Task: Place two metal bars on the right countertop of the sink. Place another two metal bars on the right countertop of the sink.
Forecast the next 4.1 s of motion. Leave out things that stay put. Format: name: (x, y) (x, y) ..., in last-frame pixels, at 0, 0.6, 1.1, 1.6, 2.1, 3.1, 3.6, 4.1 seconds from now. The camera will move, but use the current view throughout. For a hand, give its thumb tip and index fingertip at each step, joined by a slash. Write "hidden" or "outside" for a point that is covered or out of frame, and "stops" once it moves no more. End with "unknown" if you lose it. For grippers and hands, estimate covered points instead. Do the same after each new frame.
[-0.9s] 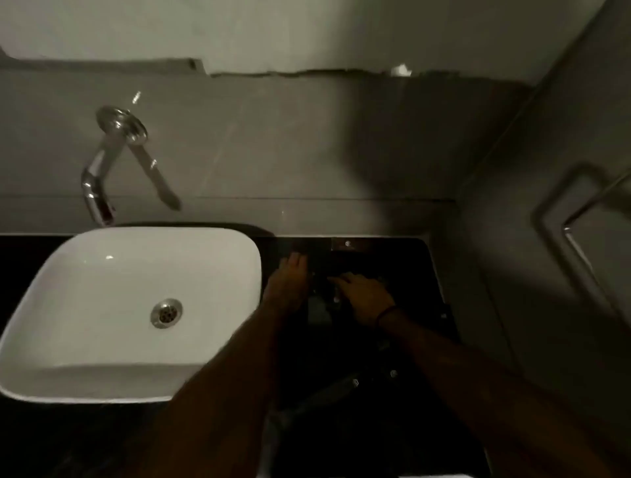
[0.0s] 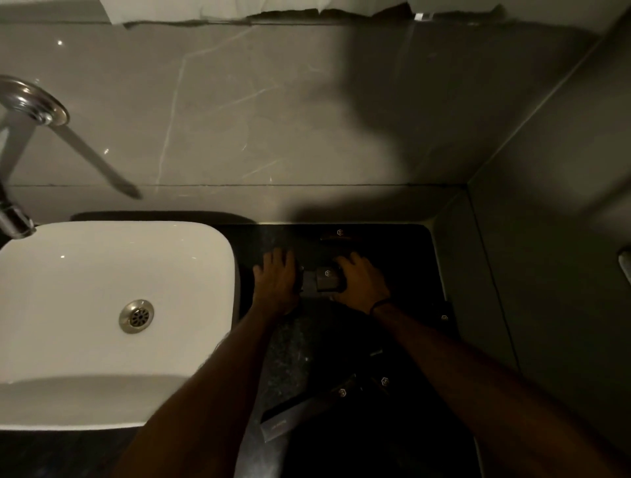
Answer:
long brown bar-shaped box: (309, 411) (309, 411) (309, 411) (309, 411) (312, 380) (282, 405) stops
long brown bar-shaped box: (359, 236) (359, 236) (359, 236) (359, 236) (359, 236) (359, 236) (356, 235) (377, 384)
long brown bar-shaped box: (449, 332) (449, 332) (449, 332) (442, 343) (434, 354) (406, 388) (405, 369) (427, 398)
small dark bottle: hidden (374, 335) (367, 277) stops
small dark bottle: hidden (384, 278) (401, 275) (408, 282) (394, 284) stops
left hand: (298, 292)/(291, 257) (373, 345)/(375, 330) (367, 282)/(366, 275) (369, 283)/(364, 264) (326, 403)/(322, 372) (336, 283)/(328, 263) (336, 253)/(336, 236) (351, 353)/(373, 344)
right hand: (331, 299)/(337, 264) (384, 285)/(383, 277) (389, 276)/(397, 268) (400, 290)/(407, 271) (429, 346)/(435, 326) (389, 380)/(395, 352) (388, 361)/(396, 333) (406, 388)/(426, 362)

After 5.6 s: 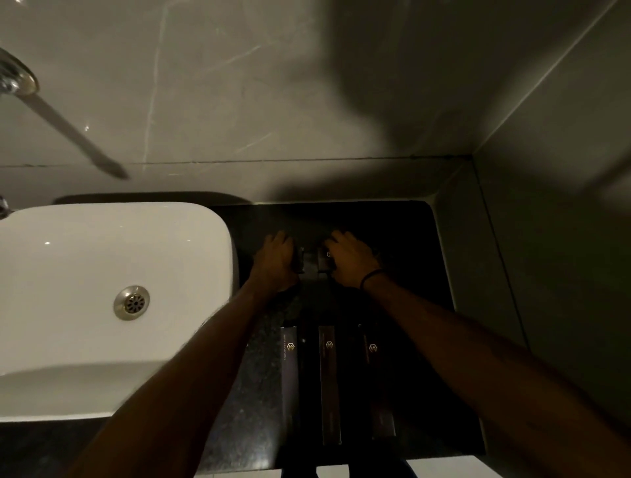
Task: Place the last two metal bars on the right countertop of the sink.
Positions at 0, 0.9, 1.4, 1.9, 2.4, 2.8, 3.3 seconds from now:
left hand: (295, 279)/(291, 250) (373, 256)/(372, 244) (350, 281)/(351, 264) (305, 374)/(286, 354) (304, 375)/(283, 357) (372, 371)/(365, 349) (404, 396)/(372, 364)
right hand: (334, 276)/(327, 246) (397, 261)/(394, 252) (383, 293)/(392, 281) (319, 380)/(332, 356) (319, 376)/(335, 350) (410, 381)/(433, 354) (414, 393)/(430, 364)

